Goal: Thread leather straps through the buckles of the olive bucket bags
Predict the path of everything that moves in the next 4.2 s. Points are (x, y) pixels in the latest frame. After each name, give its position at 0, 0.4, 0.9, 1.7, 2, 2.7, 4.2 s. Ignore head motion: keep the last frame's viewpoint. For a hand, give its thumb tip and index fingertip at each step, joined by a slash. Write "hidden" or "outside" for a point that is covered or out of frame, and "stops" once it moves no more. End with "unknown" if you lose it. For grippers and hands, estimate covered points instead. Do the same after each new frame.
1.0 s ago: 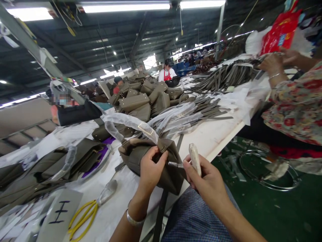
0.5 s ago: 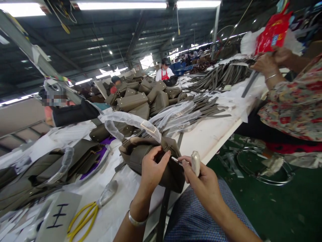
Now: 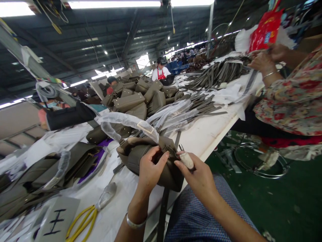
olive bucket bag with plastic-wrapped handle: (149, 161) (153, 158) (156, 157) (154, 159) (152, 159) (150, 160) (146, 157)
white T-handled tool: (186, 159) (189, 156) (187, 159) (201, 173) (194, 171) (196, 169) (179, 170)
left hand: (168, 153)/(168, 151) (169, 153)/(168, 151) (170, 156)/(170, 155) (171, 157)/(171, 153) (172, 158)/(171, 152) (168, 163)/(168, 160) (168, 155)/(165, 162)
right hand: (178, 161)/(178, 155) (179, 157)/(179, 161) (179, 159)/(179, 162) (187, 169)/(183, 173) (181, 169)/(178, 175) (178, 168)/(176, 176) (171, 166)/(170, 171)

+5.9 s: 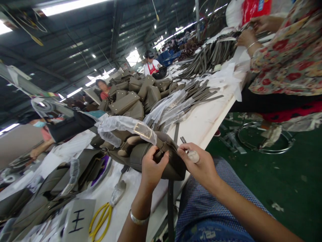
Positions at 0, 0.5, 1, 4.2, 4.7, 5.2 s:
white T-handled tool: (192, 155) (188, 161) (191, 162) (183, 131) stops
olive bucket bag with gold clasp: hidden hidden hidden (121, 140) (139, 139) (126, 160)
left hand: (167, 152)/(166, 150) (168, 154)/(167, 153) (168, 157)/(167, 159) (104, 158)/(110, 149) (136, 140)/(129, 137) (162, 143)/(162, 136)
right hand: (180, 151)/(178, 152) (173, 160)/(172, 165) (175, 162)/(174, 166) unknown

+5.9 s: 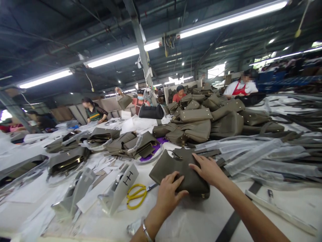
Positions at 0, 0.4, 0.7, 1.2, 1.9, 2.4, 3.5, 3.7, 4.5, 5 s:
olive bucket bag with gold clasp: (181, 172) (180, 177) (186, 182) (200, 188) (209, 197) (211, 199) (212, 202) (218, 195) (224, 217) (224, 217)
olive leather strap in plastic sleeve: hidden hidden hidden hidden hidden hidden hidden (262, 154) (218, 161) (212, 186)
left hand: (188, 192)/(184, 176) (188, 203)/(184, 186) (191, 210)/(194, 193) (177, 186)/(180, 178) (162, 171)/(161, 176) (193, 145)/(194, 153) (204, 195)/(210, 179) (206, 180)/(210, 171) (179, 160)/(175, 153) (211, 189)/(211, 175)
right hand: (192, 163)/(193, 154) (180, 171)/(185, 165) (192, 175)/(193, 172) (215, 214)/(210, 217) (220, 232)/(209, 229) (220, 238)/(210, 238) (257, 152)/(257, 152) (262, 144)/(259, 144) outside (280, 194)/(260, 187)

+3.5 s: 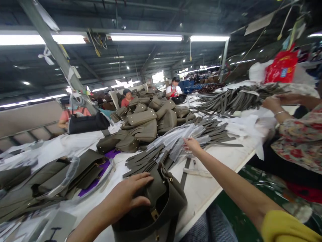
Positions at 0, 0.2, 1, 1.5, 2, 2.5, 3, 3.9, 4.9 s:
olive bucket bag with gold clasp: (151, 205) (154, 195) (159, 214) stops
olive leather strap in plastic sleeve: hidden (185, 138) (148, 163) (150, 188) (151, 188) (138, 208) (116, 237) (124, 224) outside
left hand: (148, 199)/(153, 179) (148, 182)/(152, 170) (106, 182)/(108, 172) (149, 191)/(151, 175) (151, 189)/(153, 185) (141, 210)/(156, 201) (156, 204)/(163, 189) (161, 190)/(159, 184) (170, 184)/(163, 200)
right hand: (183, 137)/(184, 137) (184, 131)/(183, 131) (206, 143)/(201, 142) (188, 168)/(180, 168) (201, 168)/(198, 168) (200, 177)/(197, 173) (189, 187)/(185, 182) (202, 175)/(195, 171) (183, 178)/(179, 183)

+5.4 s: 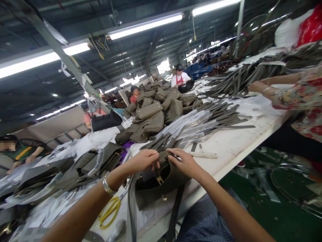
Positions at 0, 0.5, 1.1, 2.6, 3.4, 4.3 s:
olive bucket bag with gold clasp: (161, 182) (160, 184) (158, 185) (170, 170) (163, 177) (162, 188)
olive leather strap in plastic sleeve: (132, 198) (132, 202) (135, 203) hidden hidden (141, 210)
left hand: (162, 155)/(157, 164) (165, 158)/(159, 168) (165, 165)/(160, 171) (163, 166)/(161, 173) (162, 163)/(161, 170) (170, 177)/(171, 170)
right hand: (170, 157)/(165, 150) (167, 163)/(167, 158) (168, 169)/(169, 165) (163, 174)/(164, 165) (168, 172)/(166, 165) (168, 171)/(169, 172)

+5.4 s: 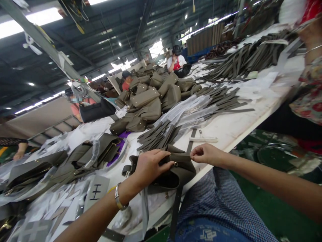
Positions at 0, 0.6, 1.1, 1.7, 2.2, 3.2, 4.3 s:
white T-handled tool: (203, 139) (203, 139) (203, 139) (203, 139) (203, 139) (196, 164) (190, 171)
olive bucket bag with gold clasp: (165, 172) (168, 171) (171, 173) (171, 174) (171, 174) (168, 176) (159, 176)
olive leather strap in plastic sleeve: (144, 204) (141, 201) (148, 201) (158, 205) (157, 206) (156, 208) (152, 214)
right hand: (192, 159)/(191, 161) (191, 155)/(187, 148) (176, 160)/(177, 160) (179, 161)/(178, 161) (182, 155)/(181, 156) (183, 167)/(181, 171) (175, 172)/(175, 177)

